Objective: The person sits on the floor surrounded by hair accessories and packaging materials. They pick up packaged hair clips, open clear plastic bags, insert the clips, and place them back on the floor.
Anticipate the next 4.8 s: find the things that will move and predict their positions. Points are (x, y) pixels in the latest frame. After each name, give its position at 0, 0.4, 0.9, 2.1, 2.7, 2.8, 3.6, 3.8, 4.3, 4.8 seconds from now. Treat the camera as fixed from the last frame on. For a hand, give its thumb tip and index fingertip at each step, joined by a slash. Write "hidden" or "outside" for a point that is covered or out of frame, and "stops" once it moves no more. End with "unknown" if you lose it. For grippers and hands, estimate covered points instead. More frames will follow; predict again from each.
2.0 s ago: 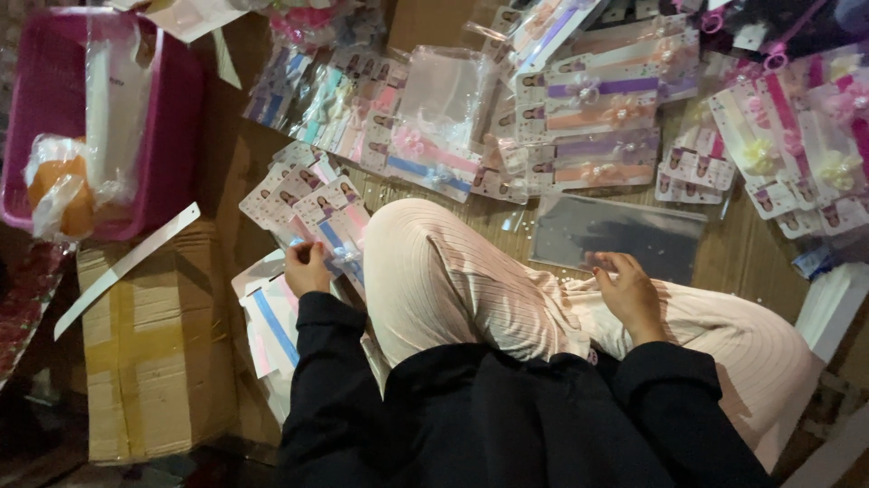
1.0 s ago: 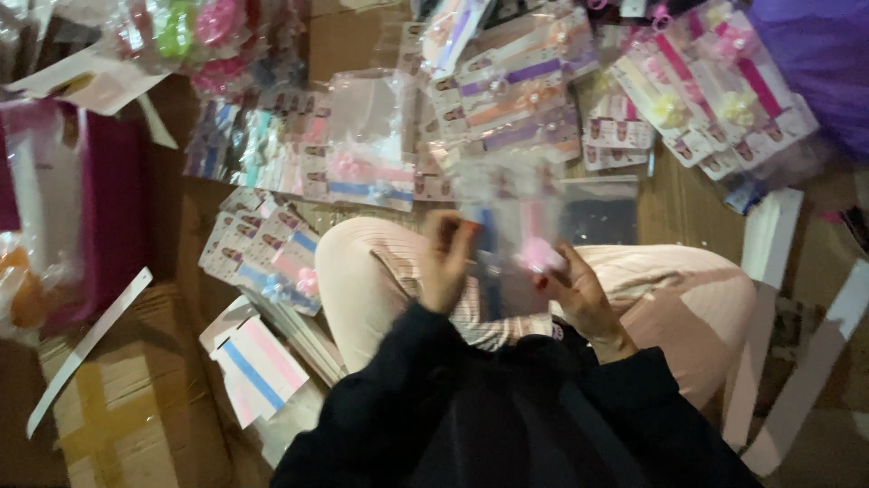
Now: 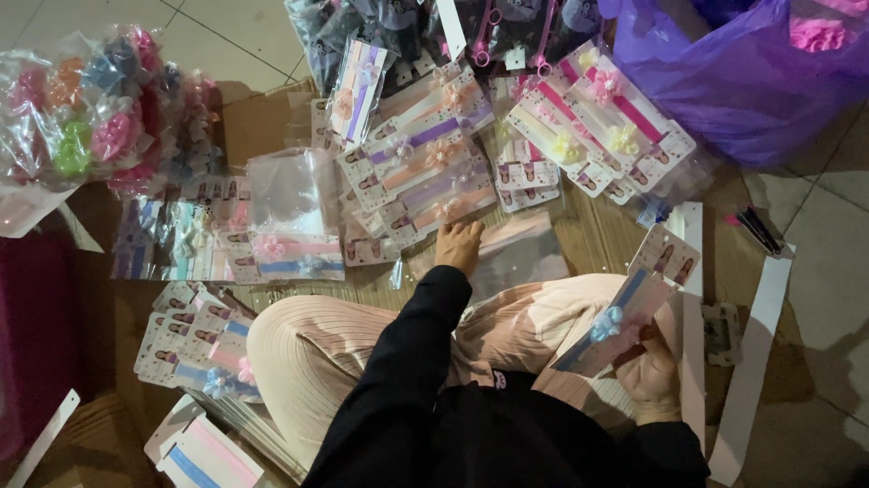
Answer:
card with blue and pink flower headbands: (629, 305) (629, 303) (613, 300) (505, 271) (490, 264) (491, 264) (482, 265) (496, 279) (502, 282) (502, 288)
clear plastic bag: (502, 248) (497, 260) (474, 282) (452, 308) (453, 315) hidden hidden hidden hidden hidden
left hand: (471, 237)/(477, 232) (478, 247)/(484, 240) (416, 265)/(435, 253) (453, 321)/(452, 293) (435, 317)/(434, 294) (432, 319)/(432, 295) (431, 315)/(431, 295) (450, 326)/(451, 304) (456, 338)/(458, 315) (452, 338)/(455, 328)
right hand: (644, 328)/(637, 293) (644, 331)/(643, 289) (630, 326)/(627, 286) (515, 285)/(528, 250) (500, 317)/(502, 296) (496, 327)/(497, 306) (478, 333)/(486, 310) (464, 322)/(468, 285) (486, 300)/(493, 283) (490, 286)/(495, 267)

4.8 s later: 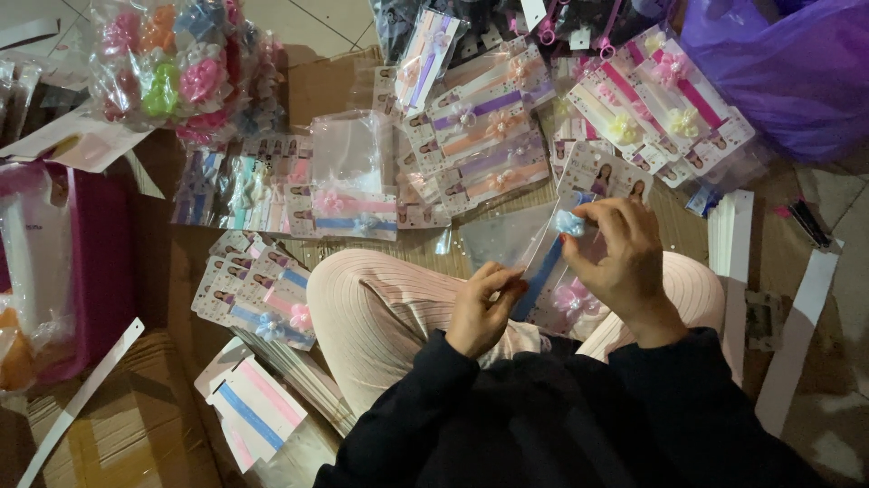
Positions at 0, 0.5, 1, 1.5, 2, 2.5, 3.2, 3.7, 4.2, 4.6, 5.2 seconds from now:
card with blue and pink flower headbands: (581, 237) (572, 228) (582, 236) (583, 228) (697, 159) (711, 133) (621, 170) (559, 219) (566, 243) (554, 263) (531, 297)
clear plastic bag: hidden hidden hidden hidden (519, 263) (536, 266) (557, 290) (542, 284) (546, 285) (539, 286) (529, 301)
left hand: (525, 284)/(529, 275) (521, 275)/(523, 263) (520, 276)/(521, 260) (530, 295)/(525, 284) (482, 246)/(504, 245) (523, 273)/(537, 266) (528, 291)/(544, 277) (516, 269)/(520, 265) (520, 271)/(530, 268) (511, 262)/(515, 267) (521, 240)/(536, 245)
right hand: (568, 236)/(578, 216) (559, 249)/(565, 225) (606, 225)/(612, 227) (610, 219)/(613, 229) (724, 191)/(743, 162) (742, 173)/(777, 126) (650, 164)/(661, 140) (627, 189)/(677, 107) (622, 206)/(643, 167) (613, 225)/(624, 200) (594, 266)/(580, 245)

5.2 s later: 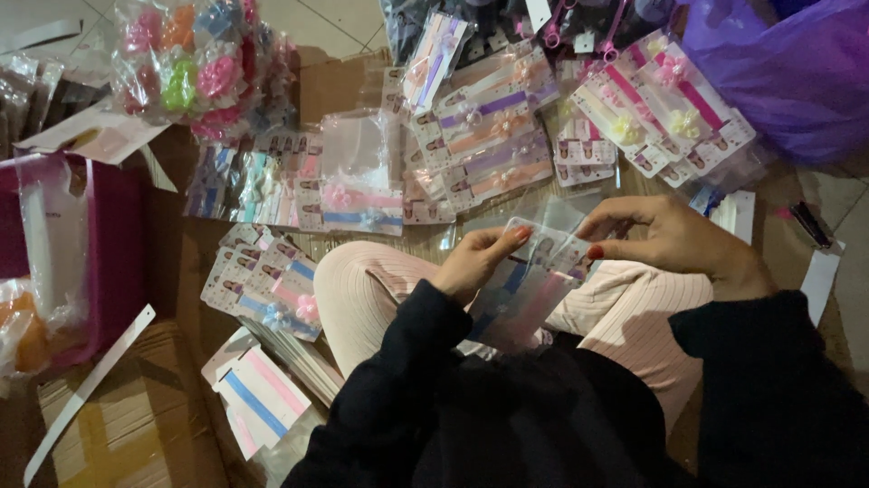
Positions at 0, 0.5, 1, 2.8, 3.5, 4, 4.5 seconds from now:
card with blue and pink flower headbands: (532, 287) (520, 294) (498, 292) (354, 222) stops
clear plastic bag: (530, 291) (517, 297) (499, 296) (354, 222) stops
left hand: (523, 234)/(537, 239) (533, 229)/(554, 229) (467, 222)/(476, 213) (379, 315)/(377, 295) unknown
right hand: (593, 257)/(580, 237) (582, 270)/(565, 257) (532, 272)/(517, 268) unknown

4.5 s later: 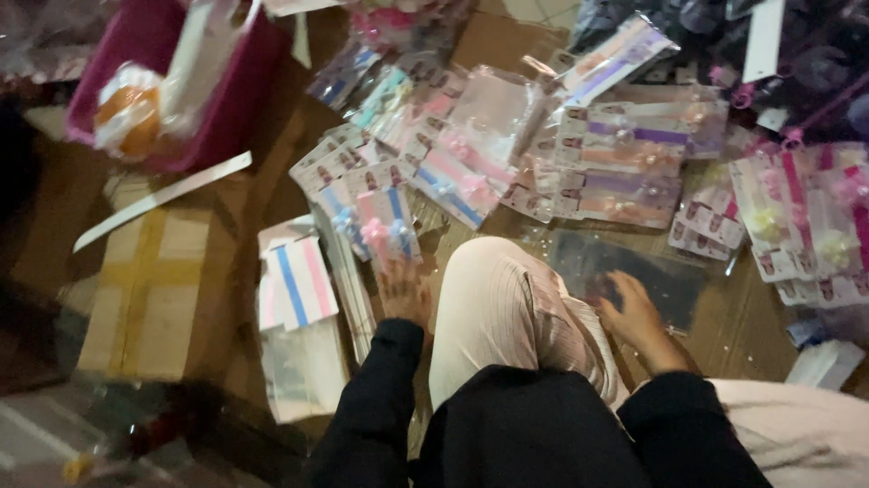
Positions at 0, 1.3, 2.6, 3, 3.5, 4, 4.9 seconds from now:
card with blue and pink flower headbands: (384, 217) (399, 184) (643, 272) (705, 296) (688, 309) (637, 309) (658, 299)
bunch of headband cards: (342, 187) (351, 146) (660, 176) (675, 248) (698, 266) (689, 227) (690, 259)
stack of clear plastic bags: (625, 278) (625, 278) (625, 278) (625, 278) (625, 278) (633, 274) (747, 259)
left hand: (426, 275)/(414, 250) (379, 174)/(374, 185) (585, 242)/(580, 229) (650, 270)/(604, 276) (614, 274)/(588, 288) (581, 288)/(557, 288) (620, 285)/(585, 294)
right hand: (603, 301)/(608, 275) (596, 326)/(592, 315) (696, 317)/(697, 295) (794, 344)/(822, 315) (707, 302)/(705, 280) (610, 277)/(615, 241) (742, 283)/(756, 269)

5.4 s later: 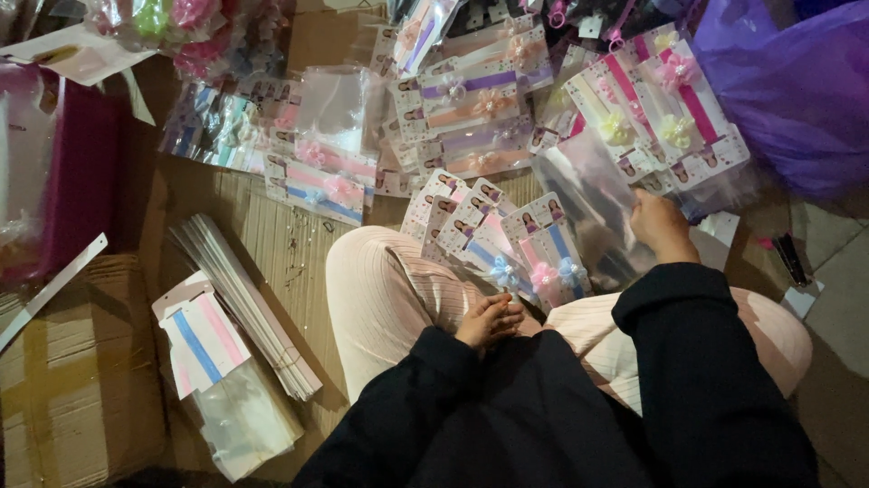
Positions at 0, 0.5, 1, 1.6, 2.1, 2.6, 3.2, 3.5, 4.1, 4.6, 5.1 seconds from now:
card with blue and pink flower headbands: (547, 255) (547, 255) (547, 255) (547, 255) (546, 257) (746, 159) (708, 161) (703, 174) (548, 255) (539, 244) (536, 238)
clear plastic bag: (595, 206) (551, 249) (495, 269) (520, 270) (498, 271) (543, 266) (546, 277) (527, 278) (529, 291) (521, 283) (523, 281)
left hand: (506, 302)/(509, 296) (500, 280)/(497, 258) (436, 226)/(444, 221) (504, 281)/(512, 272) (470, 248)/(478, 240) (500, 266)/(511, 257) (494, 255)/(510, 248) (480, 240)/(493, 194) (519, 231)/(501, 184) (509, 221)/(504, 236) (499, 218)/(506, 218)
right hand: (636, 206)/(631, 195) (599, 224)/(590, 210) (547, 277)/(548, 268) (564, 250)/(562, 267) (561, 242)/(566, 228) (856, 175)/outside (762, 180)/(807, 134) (762, 171)/(791, 147) (593, 219)/(630, 170) (552, 292)/(558, 268) (548, 309)/(547, 289)

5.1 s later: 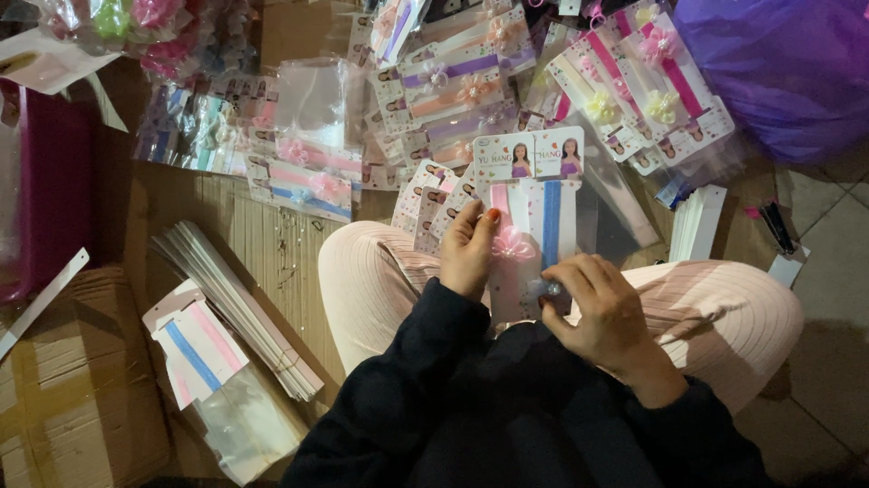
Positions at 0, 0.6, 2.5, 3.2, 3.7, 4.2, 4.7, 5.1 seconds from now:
card with blue and pink flower headbands: (530, 228) (546, 237) (723, 127) (678, 159) (588, 217) (567, 251) (556, 259) (544, 277)
clear plastic bag: (519, 271) (527, 281) (571, 265) (559, 286) (556, 274) (549, 285) (543, 282) (538, 285)
left hand: (491, 210)/(498, 209) (513, 230)/(521, 228) (524, 263)/(537, 253) (530, 267)/(547, 259) (532, 245)/(515, 266) (529, 231)/(538, 240) (515, 220)/(527, 234) (522, 222)/(537, 240)
right hand: (546, 299)/(544, 278) (526, 285)/(525, 245) outside/(834, 60) (744, 112)/(793, 71) (622, 169)/(637, 154) (621, 181)/(624, 153) (612, 205)/(621, 185) (601, 221)/(599, 216)

